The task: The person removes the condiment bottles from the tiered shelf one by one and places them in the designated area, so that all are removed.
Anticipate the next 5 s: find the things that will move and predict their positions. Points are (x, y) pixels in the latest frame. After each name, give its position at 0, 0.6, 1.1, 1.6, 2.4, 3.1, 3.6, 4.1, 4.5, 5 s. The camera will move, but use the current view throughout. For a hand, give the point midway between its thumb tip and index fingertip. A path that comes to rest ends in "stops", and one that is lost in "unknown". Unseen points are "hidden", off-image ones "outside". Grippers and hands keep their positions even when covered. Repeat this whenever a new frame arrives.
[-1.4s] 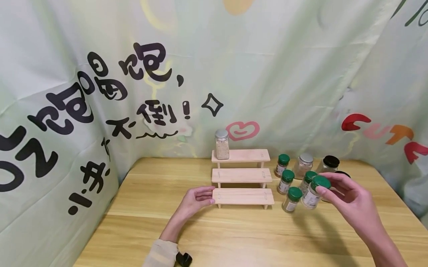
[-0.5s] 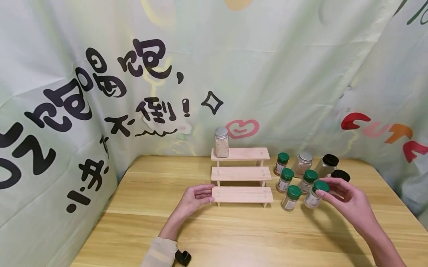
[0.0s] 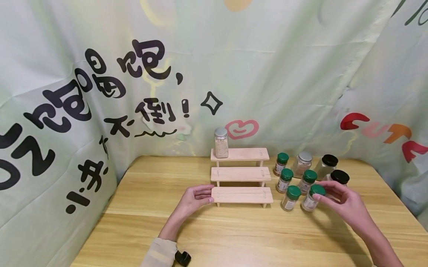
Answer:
right hand: (321, 191) (320, 194) (323, 189) (325, 183) (287, 169) (268, 155) (254, 146) (241, 138) (234, 134) (224, 133)

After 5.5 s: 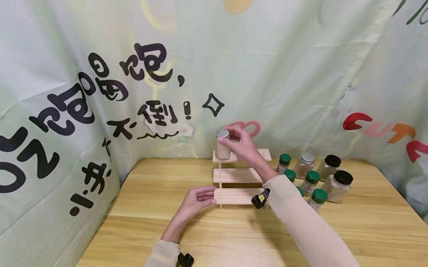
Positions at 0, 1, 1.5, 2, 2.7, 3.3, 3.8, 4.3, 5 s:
square glass jar with silver lid: (223, 145) (232, 149) (242, 156) (255, 166) (281, 180) (307, 186) (328, 188) (338, 191) (354, 198)
right hand: (224, 134) (233, 138) (244, 145) (258, 155) (288, 170) (318, 175) (337, 177) (348, 180) (365, 188)

